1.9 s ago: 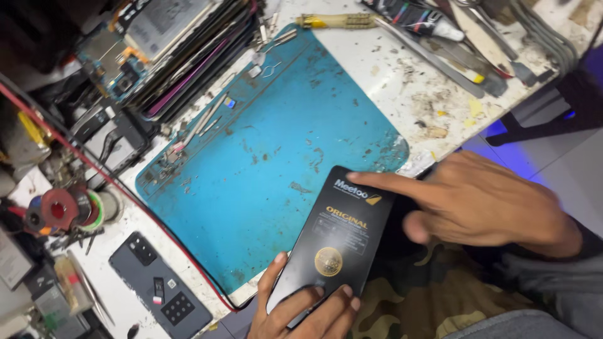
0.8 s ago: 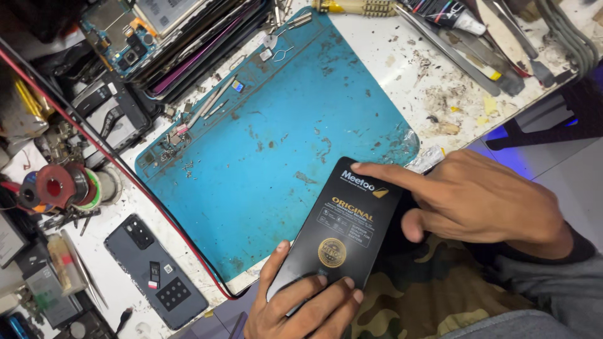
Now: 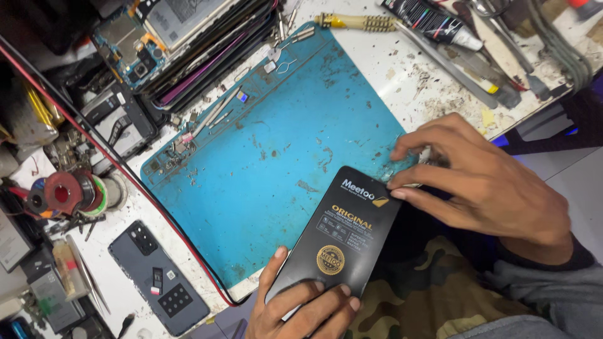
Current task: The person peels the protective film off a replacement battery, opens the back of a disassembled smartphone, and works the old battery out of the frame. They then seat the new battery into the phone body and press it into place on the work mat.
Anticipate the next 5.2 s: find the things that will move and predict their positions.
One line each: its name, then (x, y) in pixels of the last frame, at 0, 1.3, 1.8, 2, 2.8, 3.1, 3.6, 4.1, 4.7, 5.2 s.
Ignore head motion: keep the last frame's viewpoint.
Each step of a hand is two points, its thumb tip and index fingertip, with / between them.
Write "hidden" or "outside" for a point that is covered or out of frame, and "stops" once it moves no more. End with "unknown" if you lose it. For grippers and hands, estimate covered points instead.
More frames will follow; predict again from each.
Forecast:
black smartphone with Meetoo screen film and open back: (333, 246) (329, 252) (322, 243) (319, 239) (338, 246) (385, 228) (416, 212) (413, 231) (418, 248) (421, 258)
left hand: (349, 304)/(354, 305) (353, 303)/(298, 266) (349, 288)/(280, 249) (338, 296)/(249, 249) (317, 250)/(226, 192) (263, 233)/(225, 209) (219, 287)/(228, 266) (422, 281)/(384, 256) (443, 334)/(411, 307) outside/(376, 301)
right hand: (405, 203)/(400, 186) (406, 270)/(364, 230) outside/(318, 293) (316, 316)/(298, 290) (359, 261)/(368, 228) (413, 252)/(428, 207) (456, 236)/(459, 190) (484, 305)/(486, 237) (502, 328)/(489, 277) outside/(491, 298)

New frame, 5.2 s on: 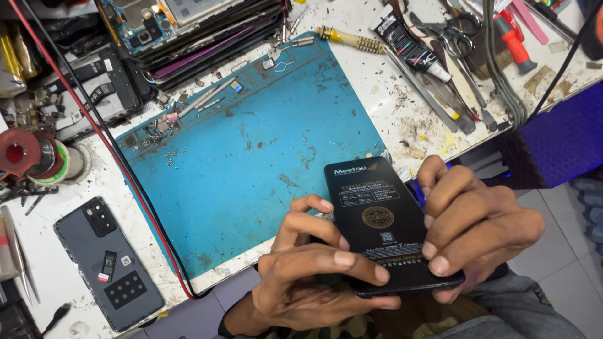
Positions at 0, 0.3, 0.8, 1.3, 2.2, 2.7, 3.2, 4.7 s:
black smartphone with Meetoo screen film and open back: (384, 226) (383, 229) (386, 233) (384, 232) (384, 226) (349, 224) (309, 208) (244, 202)
left hand: (395, 306)/(345, 251) (396, 317)/(336, 270) (404, 321)/(343, 280) (410, 323)/(368, 287) (412, 316)/(386, 276) (374, 291)/(359, 270) (326, 255)/(303, 238) (252, 245)/(233, 238)
right hand: (448, 300)/(438, 263) (449, 307)/(439, 275) (452, 311)/(443, 286) (448, 306)/(444, 283) (440, 296)/(445, 278) (376, 319)/(396, 274) (338, 219)/(338, 193) (271, 211)/(270, 186)

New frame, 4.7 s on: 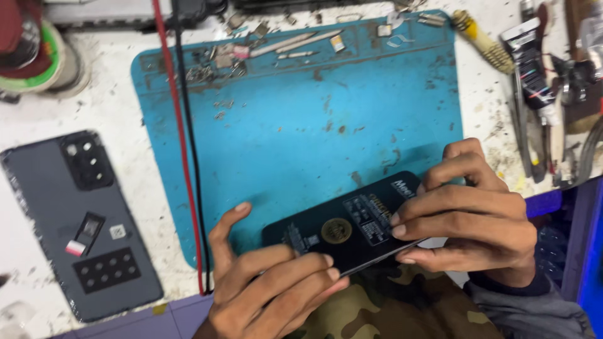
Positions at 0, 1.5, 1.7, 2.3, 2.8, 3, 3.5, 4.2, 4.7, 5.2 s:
black smartphone with Meetoo screen film and open back: (349, 229) (381, 211) (384, 209) (374, 225) (477, 315) (452, 316) outside (430, 241) hidden hidden
left hand: (344, 281)/(330, 273) (333, 270)/(249, 254) (332, 278)/(236, 247) (313, 292)/(246, 282) outside/(347, 243) outside/(392, 245) outside/(459, 266) (485, 313)/(407, 157) outside/(191, 302) (373, 279)/(375, 241)
right hand: (394, 256)/(401, 225) (489, 207)/(487, 205) (487, 204)/(485, 207) (467, 214)/(471, 203) (478, 294)/(461, 259) outside/(474, 326) outside (476, 277)/(529, 152) (468, 170)/(482, 84) (463, 190)/(484, 131)

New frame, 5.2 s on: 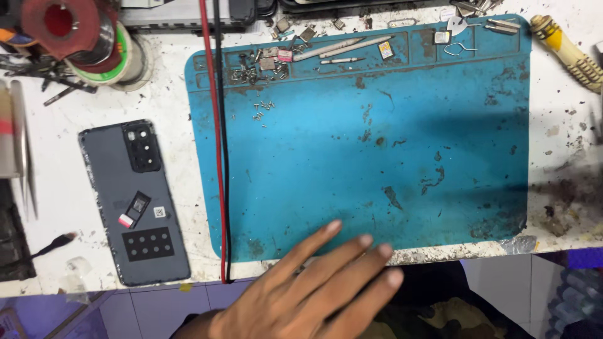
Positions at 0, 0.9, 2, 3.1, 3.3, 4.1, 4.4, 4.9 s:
black smartphone with Meetoo screen film and open back: hidden (376, 191) (369, 187) (363, 183) (360, 177) (363, 169) (359, 167) (356, 162)
left hand: (366, 317)/(371, 277) (329, 251)/(298, 170) (334, 259)/(318, 199) (325, 250)/(318, 202) (315, 228)/(314, 205) (349, 272)/(337, 179) (345, 249)/(333, 175) (344, 242)/(329, 167)
right hand: (514, 228)/(553, 162) (439, 236)/(413, 152) (386, 229)/(359, 207) (388, 250)/(357, 222) (390, 260)/(351, 229) (367, 223)/(355, 190) (389, 231)/(351, 188) (370, 227)/(338, 184)

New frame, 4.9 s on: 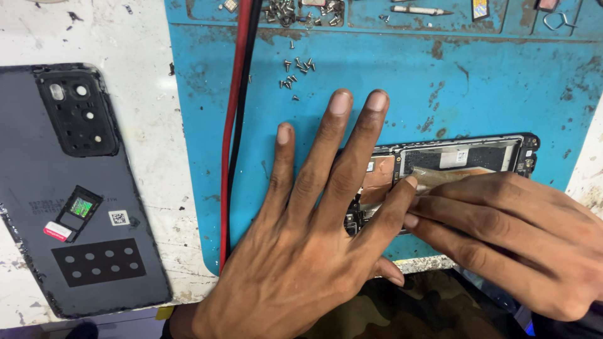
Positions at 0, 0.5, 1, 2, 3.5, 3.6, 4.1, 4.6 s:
black smartphone with Meetoo screen film and open back: (437, 181) (438, 179) (439, 178) (436, 182) (417, 195) (419, 200) (423, 204) (428, 199)
left hand: (414, 277)/(403, 184) (412, 264)/(405, 177) (416, 277)/(405, 179) (407, 276)/(401, 183) (370, 249)/(367, 196) (381, 283)/(371, 199) (389, 296)/(379, 203) (402, 289)/(401, 221)
right hand: (445, 259)/(413, 207) (449, 251)/(416, 201) (442, 248)/(410, 200) (443, 244)/(416, 213) (383, 261)/(388, 235) (410, 263)/(396, 237) (454, 262)/(431, 230) (504, 238)/(467, 222)

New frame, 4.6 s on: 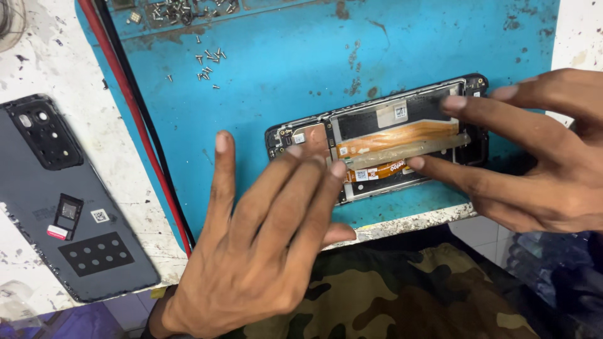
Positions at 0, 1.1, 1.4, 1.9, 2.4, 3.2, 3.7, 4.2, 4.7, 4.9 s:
black smartphone with Meetoo screen film and open back: (377, 147) (385, 134) (381, 135) (378, 138) (376, 137) (376, 145) (375, 145) (377, 144) (381, 147) (384, 150)
left hand: (353, 237)/(335, 170) (345, 230)/(335, 175) (340, 231)/(333, 177) (336, 230)/(328, 170) (334, 230)/(323, 176) (332, 240)/(329, 186) (332, 240)/(326, 185) (332, 237)/(327, 186) (333, 237)/(328, 190) (336, 240)/(335, 193)
right hand: (475, 177)/(430, 165) (439, 182)/(397, 162) (425, 190)/(382, 160) (408, 205)/(368, 174) (363, 239)/(360, 181) (379, 235)/(363, 185) (372, 249)/(361, 202) (362, 246)/(355, 194) (352, 248)/(352, 202) (362, 247)/(357, 190)

